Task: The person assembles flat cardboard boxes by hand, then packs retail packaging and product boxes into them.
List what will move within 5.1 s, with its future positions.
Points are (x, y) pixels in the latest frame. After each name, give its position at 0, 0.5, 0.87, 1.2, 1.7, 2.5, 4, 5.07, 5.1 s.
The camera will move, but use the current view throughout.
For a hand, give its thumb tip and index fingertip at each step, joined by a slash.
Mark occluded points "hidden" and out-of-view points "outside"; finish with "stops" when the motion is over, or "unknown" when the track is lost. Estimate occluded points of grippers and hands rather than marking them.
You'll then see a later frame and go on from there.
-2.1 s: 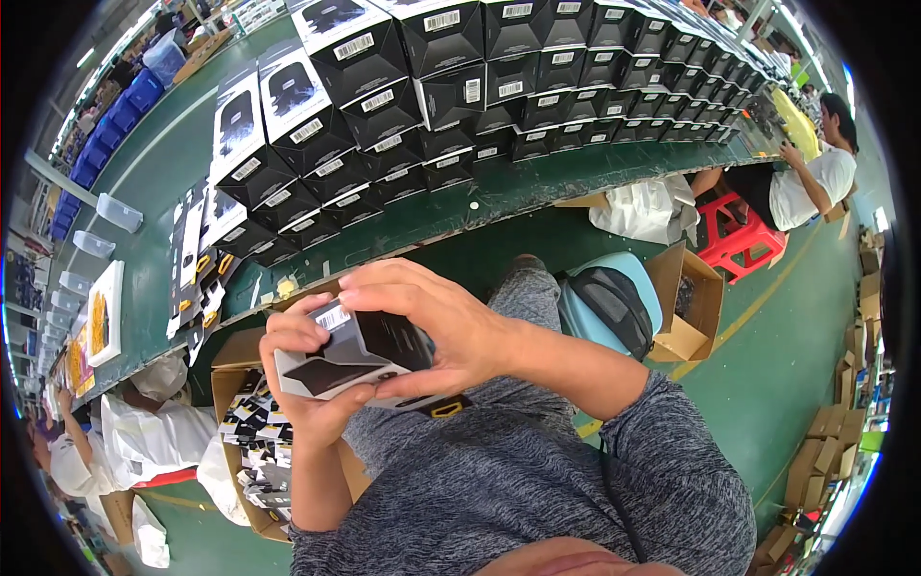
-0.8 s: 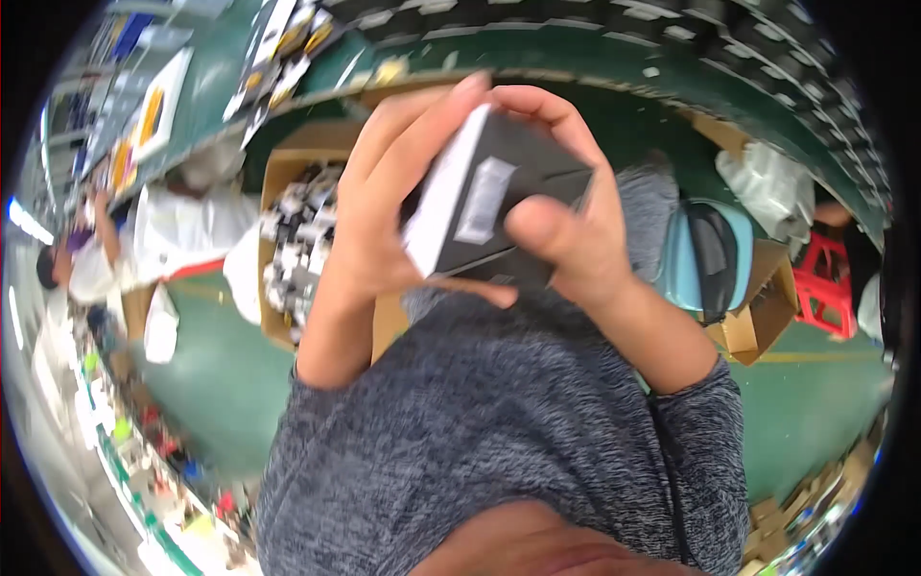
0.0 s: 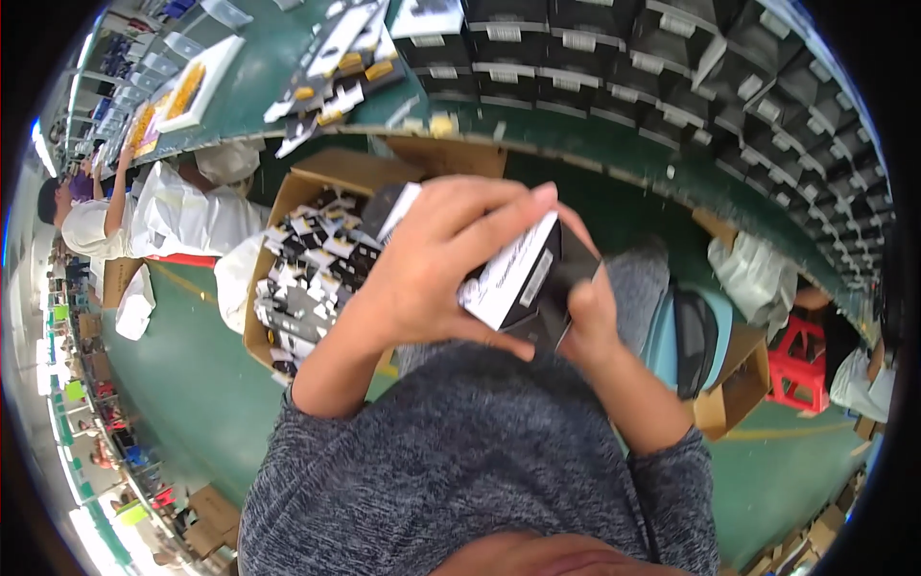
black and white retail box: (504, 266) (337, 11) outside outside stops
black and white retail box: hidden hidden hidden hidden hidden (279, 49) (512, 178) (573, 251) (573, 256)
left hand: (524, 349)/(555, 197) (345, 79)/outside unknown
right hand: (584, 287)/(527, 204) (602, 283)/(608, 260) (611, 265)/(613, 262) (616, 266)/(617, 265) (623, 265)/(623, 265) (621, 267)/(624, 267) (576, 256)/(648, 175) (585, 344)/(616, 247) (592, 353)/(608, 257)

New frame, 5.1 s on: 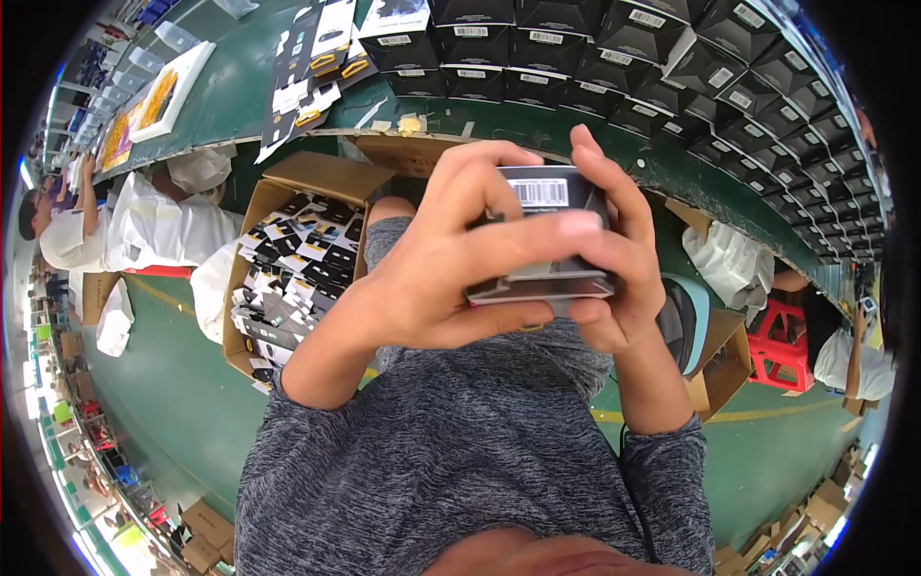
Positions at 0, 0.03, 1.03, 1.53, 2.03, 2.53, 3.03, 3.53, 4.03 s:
black and white retail box: (540, 235) (540, 239) (535, 265) (491, 281) (458, 258) (463, 274) (342, 138) outside outside
left hand: (537, 316)/(571, 194) (538, 325)/(583, 215) (514, 397)/(517, 303) (483, 370)/(492, 207) (504, 332)/(549, 216) (501, 344)/(535, 201) (368, 225)/(393, 125) (333, 0)/outside (353, 8)/outside
right hand: (557, 326)/(582, 227) (565, 334)/(574, 238) (548, 317)/(563, 257) (486, 289)/(509, 203) (501, 254)/(496, 201) (542, 248)/(493, 193) (532, 280)/(529, 227) (594, 261)/(594, 256) (597, 257)/(596, 255)

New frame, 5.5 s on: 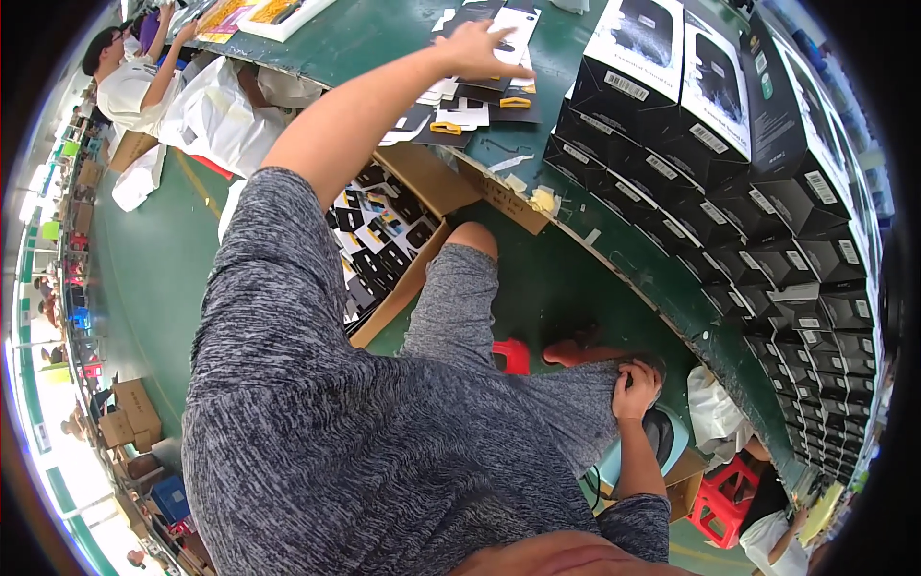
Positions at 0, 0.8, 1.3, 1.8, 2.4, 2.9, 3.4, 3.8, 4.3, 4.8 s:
black and white retail box: (630, 69) (630, 69) hidden hidden hidden hidden hidden hidden (805, 262) (805, 262)
stack of black and white retail boxes: (784, 288) (784, 288) hidden hidden hidden hidden hidden hidden (810, 354) (810, 354)
black and white retail box: hidden hidden hidden hidden hidden hidden hidden hidden (413, 38) (454, 44)
left hand: (521, 82)/(510, 34) outside/(503, 2) unknown
right hand: (625, 374)/(624, 371) (625, 384)/(626, 381) (631, 397)/(631, 394) (620, 388)/(621, 386) (588, 358)/(588, 356) unknown

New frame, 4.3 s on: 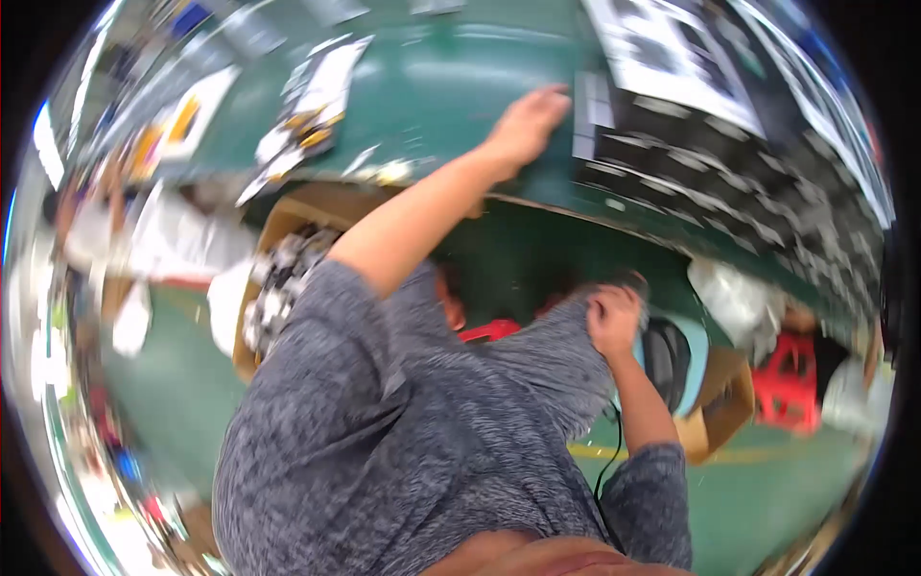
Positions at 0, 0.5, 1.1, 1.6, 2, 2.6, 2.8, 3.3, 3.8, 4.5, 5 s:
black and white retail box: (319, 94) (358, 85) (358, 70) (550, 223) (477, 286) (563, 282) (543, 243) (593, 304) (603, 310) (613, 333) (580, 334)
left hand: (562, 101)/(565, 91) (365, 106)/(330, 96) (336, 112)/(323, 105) (492, 365)/(502, 307) (503, 395)/(509, 229) (534, 376)/(538, 223) (542, 322)/(517, 253) (577, 365)/(563, 226) (596, 383)/(604, 272) (600, 390)/(609, 369) (568, 409)/(619, 261)
right hand: (596, 306)/(595, 305) (633, 314)/(631, 311) (621, 307)/(621, 303) (529, 288)/(525, 255) (518, 346)/(509, 289) (550, 357)/(574, 295) (574, 329)/(630, 247) (573, 367)/(616, 231) (590, 386)/(701, 261) (614, 418)/(623, 354) (596, 368)/(642, 246)

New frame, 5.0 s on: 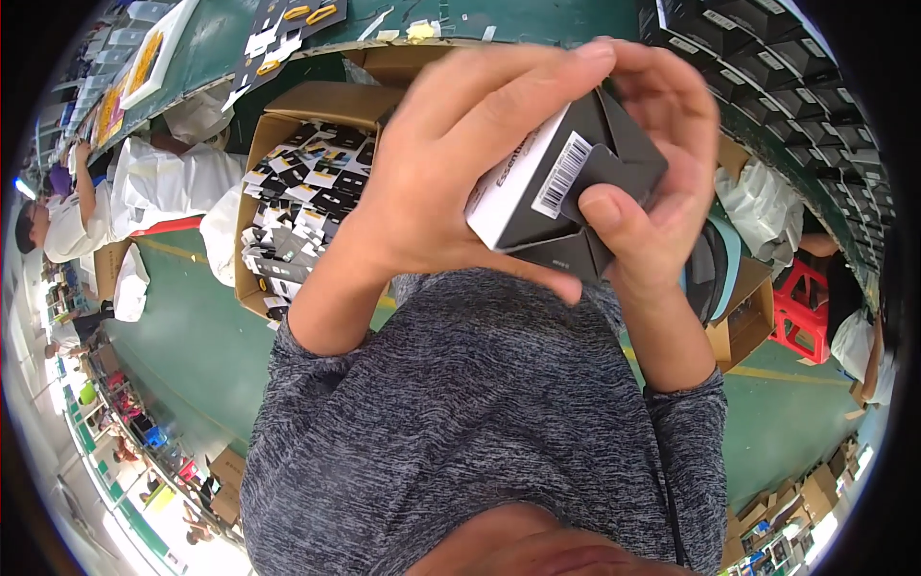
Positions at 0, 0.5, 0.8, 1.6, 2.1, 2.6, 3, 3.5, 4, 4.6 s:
black and white retail box: (564, 184) (512, 172) (516, 174) outside outside outside stops
black and white retail box: hidden hidden hidden outside outside outside outside outside (310, 12) (239, 46)
left hand: (556, 287)/(597, 53) (550, 239)/(594, 82) (548, 247)/(592, 76) (562, 75)/(689, 6) (579, 36)/outside outside (309, 17)/(266, 29) (250, 12)/(239, 8) (303, 32)/(302, 30) (250, 51)/(253, 47)
right hand: (585, 211)/(632, 52) (549, 167)/(548, 87) (551, 167)/(549, 88) (599, 195)/(607, 171) (605, 185)/(606, 178) (608, 185)/(610, 181) (607, 181)/(608, 178) (605, 183)/(607, 172) (402, 66)/(389, 9) (410, 20)/outside

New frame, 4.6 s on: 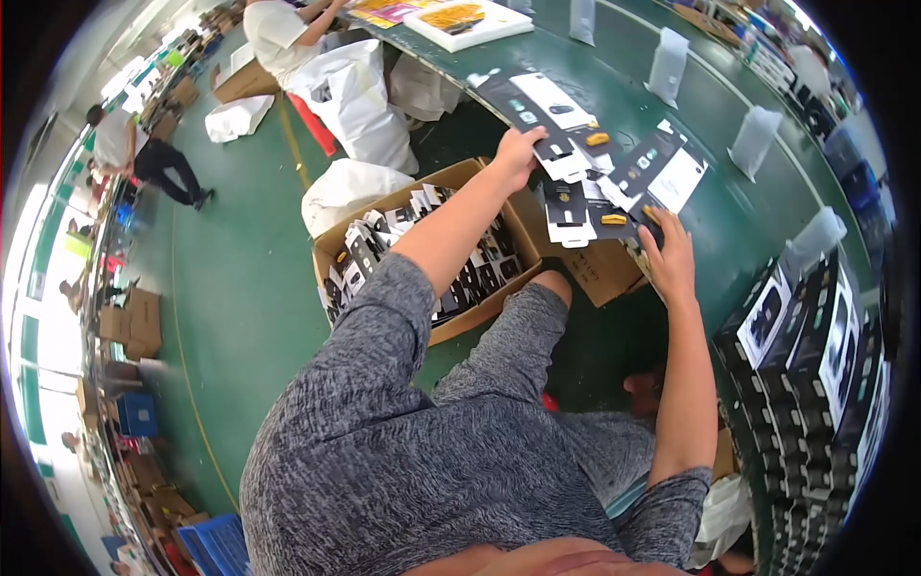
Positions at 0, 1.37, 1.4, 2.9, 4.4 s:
black and white retail box: (544, 118) (681, 354) (685, 359) (701, 413) (695, 448)
left hand: (540, 126)/(542, 125) (618, 417)/(701, 308) (610, 432)/(701, 322) (665, 435)/(726, 377) (644, 514)/(680, 467)
right hand: (640, 231)/(656, 208) (611, 420)/(674, 356) (619, 417)/(694, 352) (681, 447)/(739, 403) (720, 494)/(761, 425)

